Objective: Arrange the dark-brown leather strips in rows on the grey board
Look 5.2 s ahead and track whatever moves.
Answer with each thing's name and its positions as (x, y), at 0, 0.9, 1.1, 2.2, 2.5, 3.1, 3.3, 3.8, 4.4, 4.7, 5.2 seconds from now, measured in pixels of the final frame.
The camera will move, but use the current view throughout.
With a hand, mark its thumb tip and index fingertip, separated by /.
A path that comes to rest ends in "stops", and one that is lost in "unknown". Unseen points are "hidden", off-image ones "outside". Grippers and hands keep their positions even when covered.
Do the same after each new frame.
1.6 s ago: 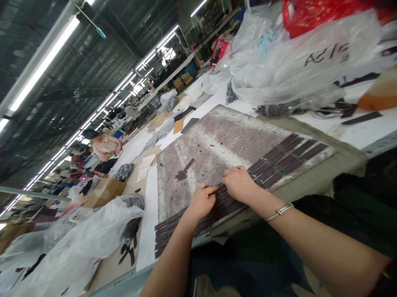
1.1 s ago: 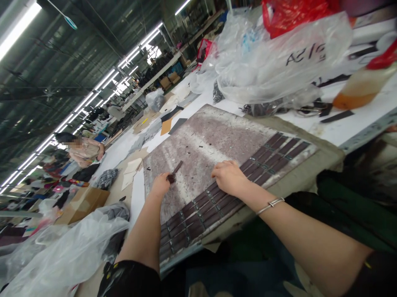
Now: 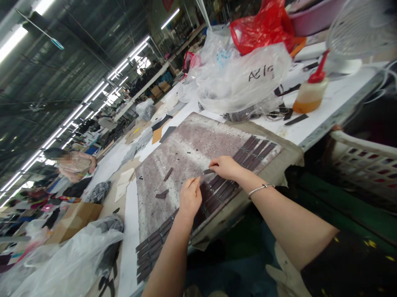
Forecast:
dark-brown leather strip: (208, 172) (207, 181) (207, 181) (211, 176) (211, 176) hidden hidden hidden hidden hidden hidden
dark-brown leather strip: (161, 196) (161, 196) (161, 196) (163, 194) (162, 195) (206, 172) (212, 167) (220, 163) (219, 166) stops
left hand: (198, 185)/(201, 177) (201, 193)/(206, 184) (201, 193)/(207, 183) (159, 198)/(163, 189) (158, 201)/(161, 199) (204, 177)/(203, 175) (210, 170)/(209, 169) (211, 176)/(215, 170) (212, 177)/(215, 171) stops
right hand: (211, 168)/(209, 170) (212, 174)/(209, 177) (211, 174)/(210, 177) (218, 166)/(211, 167) (217, 166)/(211, 166) (208, 172)/(208, 175) (214, 164)/(214, 165) (225, 156)/(223, 156) stops

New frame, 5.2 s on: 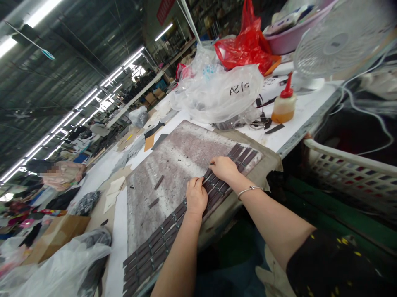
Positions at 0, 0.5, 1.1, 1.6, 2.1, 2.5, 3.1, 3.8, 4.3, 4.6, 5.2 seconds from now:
dark-brown leather strip: (154, 203) (154, 203) (154, 202) (155, 202) (165, 184) (210, 163) (216, 161) stops
left hand: (200, 187)/(204, 177) (201, 186)/(207, 177) (159, 196)/(161, 188) (152, 206)/(157, 201) (164, 188)/(164, 186) (209, 166)/(209, 163) (210, 174)/(215, 167) (212, 174)/(216, 164) (214, 174)/(217, 165) (196, 171)/(199, 162) (158, 187)/(159, 188)
right hand: (211, 166)/(210, 165) (214, 167)/(211, 169) (214, 172)/(213, 176) (215, 172)/(212, 175) (217, 169)/(209, 170) (212, 160)/(210, 161) (222, 152)/(221, 154) (223, 155)/(221, 154) (223, 162)/(221, 163) stops

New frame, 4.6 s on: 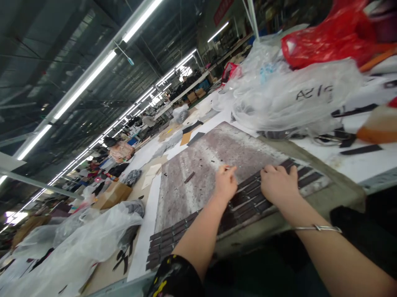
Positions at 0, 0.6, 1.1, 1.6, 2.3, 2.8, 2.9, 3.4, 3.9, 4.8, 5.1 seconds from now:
dark-brown leather strip: (189, 177) (192, 176) (203, 176) (267, 164) (276, 163) (276, 163) (275, 162) (280, 162) (274, 162) (269, 166) (269, 166)
left hand: (231, 177)/(235, 168) (189, 182)/(189, 182) (200, 178)/(201, 178) (257, 168)/(260, 166) (268, 174)/(269, 167) (268, 175)/(269, 168) (268, 175)/(269, 168) (274, 176)/(273, 166) (274, 175)/(273, 166) unknown
right hand: (267, 176)/(263, 179) (266, 177)/(262, 179) (268, 176)/(263, 177) (272, 161)/(268, 159) (284, 154)/(283, 150) (282, 155)/(280, 151) (282, 156)/(280, 151) (284, 161)/(286, 150) (286, 165)/(281, 164) (282, 167)/(274, 164) (281, 166)/(274, 164)

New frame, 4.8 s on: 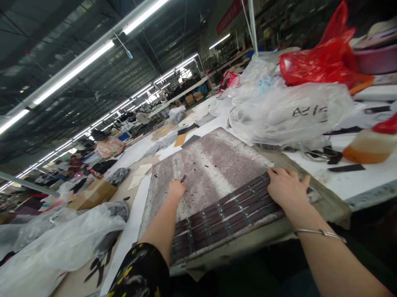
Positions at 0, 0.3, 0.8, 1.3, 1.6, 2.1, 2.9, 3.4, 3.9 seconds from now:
dark-brown leather strip: (184, 179) (183, 179) (175, 182) (167, 252) (130, 280) (100, 262) (110, 259) (115, 258) (107, 258)
right hand: (274, 178)/(267, 174) (273, 177)/(266, 174) (273, 177)/(266, 174) (182, 241)/(180, 242) (169, 250)/(173, 246) (137, 237)/(144, 236) (143, 237)/(150, 234) (151, 233)/(152, 235) (140, 242)/(142, 242)

